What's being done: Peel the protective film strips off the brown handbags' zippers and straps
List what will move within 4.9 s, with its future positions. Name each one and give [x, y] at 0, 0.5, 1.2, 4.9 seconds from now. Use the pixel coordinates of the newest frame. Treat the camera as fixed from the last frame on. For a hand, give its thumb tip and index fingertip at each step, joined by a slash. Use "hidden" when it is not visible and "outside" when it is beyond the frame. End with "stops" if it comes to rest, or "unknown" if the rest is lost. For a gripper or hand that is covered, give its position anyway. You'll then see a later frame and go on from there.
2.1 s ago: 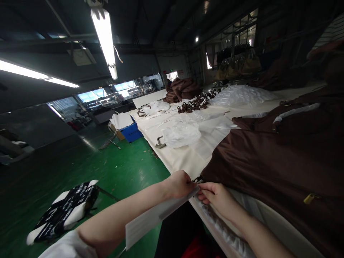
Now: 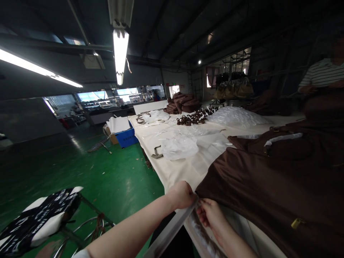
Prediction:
left hand: [194, 195]/[190, 201] [193, 195]/[192, 200] [200, 211]/[202, 200] [191, 202]/[192, 205]
right hand: [197, 199]/[197, 202] [195, 198]/[197, 206] [198, 198]/[196, 201] [251, 227]/[252, 223]

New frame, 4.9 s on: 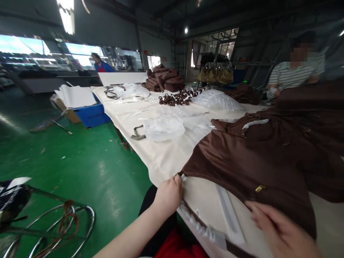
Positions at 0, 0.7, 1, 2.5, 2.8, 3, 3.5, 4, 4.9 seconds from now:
brown leather handbag: [250, 165] [240, 164] [238, 164] [237, 167] [243, 171] [244, 173] [249, 171] [234, 165] [231, 167]
long white protective strip: hidden [154, 236] [154, 240] [166, 255] [174, 249] [176, 249] [187, 195] [177, 196] [163, 241]
left hand: [180, 182]/[180, 184] [182, 189]/[180, 198] [180, 191]/[179, 199] [181, 203]/[180, 210] [185, 202]/[184, 205] [186, 202]/[184, 205] [184, 204]/[182, 209] [176, 211]/[179, 206] [178, 207]/[176, 218]
right hand: [235, 198]/[235, 193] [183, 182]/[183, 191] [181, 188]/[183, 196] unknown

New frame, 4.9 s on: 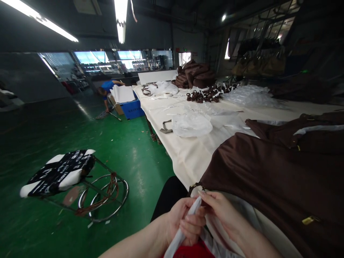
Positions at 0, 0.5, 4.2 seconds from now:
brown leather handbag: [274, 179] [281, 184] [263, 174]
long white protective strip: [184, 229] [203, 225] [203, 225]
left hand: [201, 204]/[199, 213] [199, 216]/[194, 236] unknown
right hand: [197, 191]/[196, 200] [216, 198]/[220, 210] unknown

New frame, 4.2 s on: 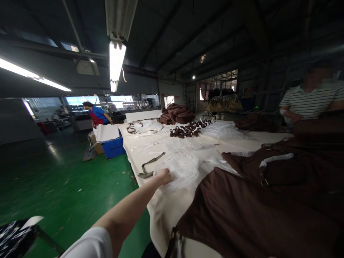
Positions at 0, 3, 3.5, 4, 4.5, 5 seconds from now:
brown leather handbag: [250, 219] hidden hidden [230, 205] [257, 220] [245, 211]
small white protective wrapper: hidden hidden hidden outside [236, 229] outside

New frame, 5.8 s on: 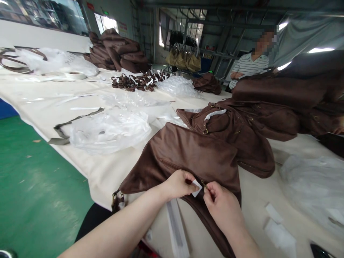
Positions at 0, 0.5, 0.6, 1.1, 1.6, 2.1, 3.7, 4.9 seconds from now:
brown leather handbag: [185, 158] [186, 158] [187, 157] [185, 157] [186, 157] [187, 158] [187, 157] [179, 160]
small white protective wrapper: [196, 188] [197, 187] [199, 186] [200, 182] [199, 183] [201, 184] [204, 185] [200, 183]
left hand: [199, 190]/[198, 190] [198, 188]/[198, 192] [198, 187]/[199, 194] [198, 185]/[200, 192] [201, 185]/[202, 192] [200, 186]/[202, 188] [200, 183]/[210, 185] [203, 186]/[199, 187]
right hand: [208, 190]/[206, 193] [208, 193]/[207, 199] [206, 193]/[206, 199] [202, 192]/[200, 195] [208, 191]/[203, 191] [207, 186]/[205, 188] [205, 183]/[204, 188] unknown

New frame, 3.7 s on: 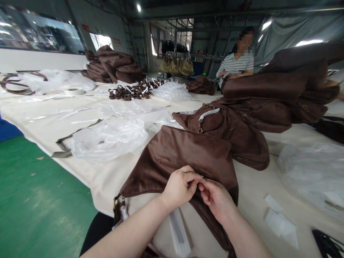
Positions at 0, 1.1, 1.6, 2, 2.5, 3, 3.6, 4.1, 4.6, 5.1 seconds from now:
brown leather handbag: [183, 156] [175, 160] [176, 157] [177, 156] [177, 156] [181, 162] [186, 158] stops
piece of clear tape: hidden hidden hidden outside outside [304, 248] [198, 180] [198, 185] hidden hidden
left hand: [196, 180]/[205, 180] [200, 183]/[197, 185] [199, 184]/[196, 184] [198, 184]/[196, 184] [199, 184]/[196, 183] [196, 182]/[198, 185] [191, 183]/[196, 173] [197, 186]/[199, 187] [196, 187]/[202, 186] [195, 180]/[192, 190]

